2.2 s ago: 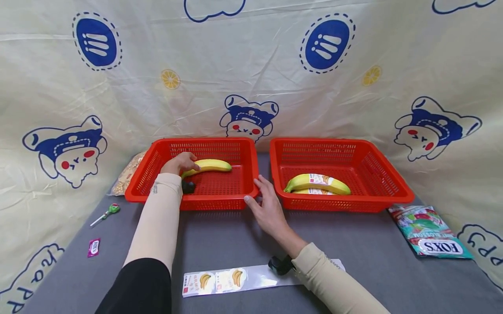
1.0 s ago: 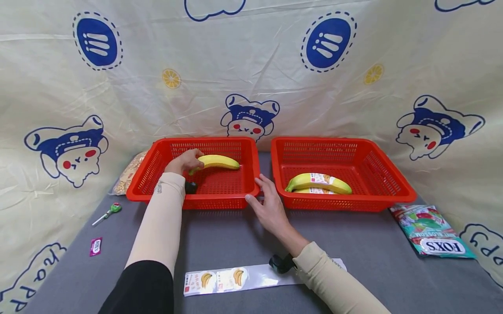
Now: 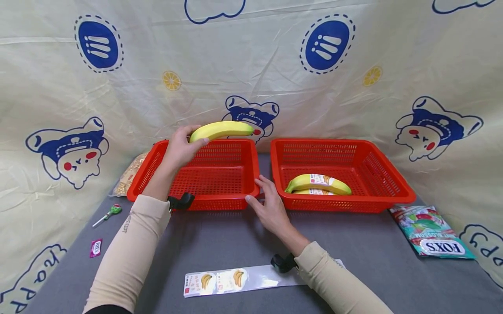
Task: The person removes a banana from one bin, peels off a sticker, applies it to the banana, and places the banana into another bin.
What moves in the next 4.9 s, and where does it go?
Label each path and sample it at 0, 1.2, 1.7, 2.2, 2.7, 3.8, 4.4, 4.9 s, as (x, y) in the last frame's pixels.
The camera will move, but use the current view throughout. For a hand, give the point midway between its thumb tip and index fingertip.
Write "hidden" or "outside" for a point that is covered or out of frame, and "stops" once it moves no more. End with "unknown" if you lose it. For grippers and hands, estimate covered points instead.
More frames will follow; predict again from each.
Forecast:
yellow banana: (221, 129) (218, 233) (246, 236) (262, 235) stops
left hand: (214, 134) (211, 232) (239, 237) (257, 237) (262, 235) (242, 256) (230, 276) (228, 276)

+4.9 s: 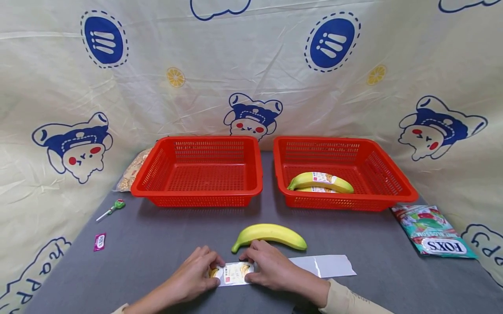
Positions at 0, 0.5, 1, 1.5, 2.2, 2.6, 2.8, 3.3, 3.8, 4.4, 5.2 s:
white sticker with banana picture: (238, 273) (238, 273) (238, 274) (237, 276) (262, 255) (267, 250) (270, 245) (274, 230) stops
left hand: (231, 272) (231, 272) (232, 273) (232, 272) (256, 254) (266, 246) (267, 243) (271, 227) (271, 228) (271, 228) (274, 230)
right hand: (251, 268) (253, 271) (256, 270) (256, 270) (278, 252) (285, 247) (286, 241) (292, 232) (291, 231) (291, 231) (282, 229)

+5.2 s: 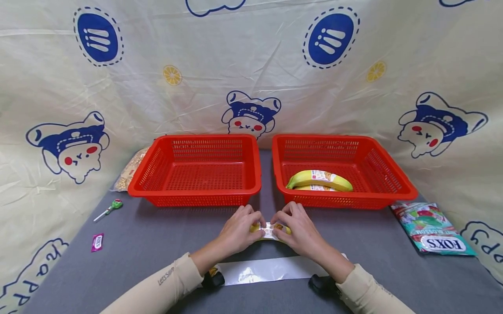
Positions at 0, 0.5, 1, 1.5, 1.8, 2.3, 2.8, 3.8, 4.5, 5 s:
right hand: (281, 228) (280, 231) (290, 232) (284, 227) (282, 228) (289, 229) (280, 226) (279, 230) (278, 229) (289, 233)

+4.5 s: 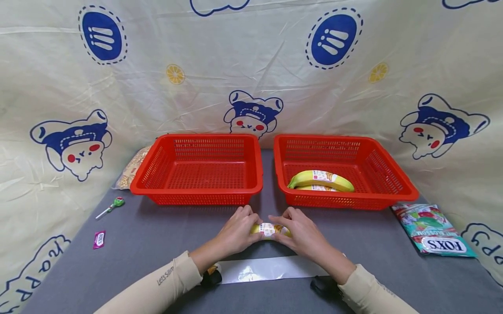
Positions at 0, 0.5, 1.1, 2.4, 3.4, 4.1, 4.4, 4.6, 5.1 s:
left hand: (271, 229) (273, 229) (270, 231) (261, 231) (257, 231) stops
right hand: (280, 229) (290, 232) (288, 233) (287, 233) (296, 225) (346, 201) (353, 196) stops

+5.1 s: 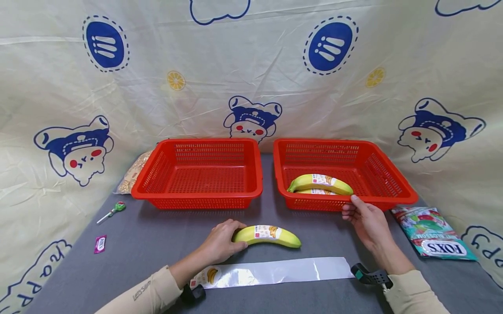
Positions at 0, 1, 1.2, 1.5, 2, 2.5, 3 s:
yellow banana: (266, 233) (320, 173) (325, 171) (327, 172) (326, 183) (321, 178) (320, 179)
white sticker with banana picture: (268, 232) (319, 172) (325, 169) (329, 171) (329, 183) (321, 177) (320, 178)
left hand: (256, 234) (303, 177) (310, 173) (315, 174) (317, 184) (313, 182) (312, 182)

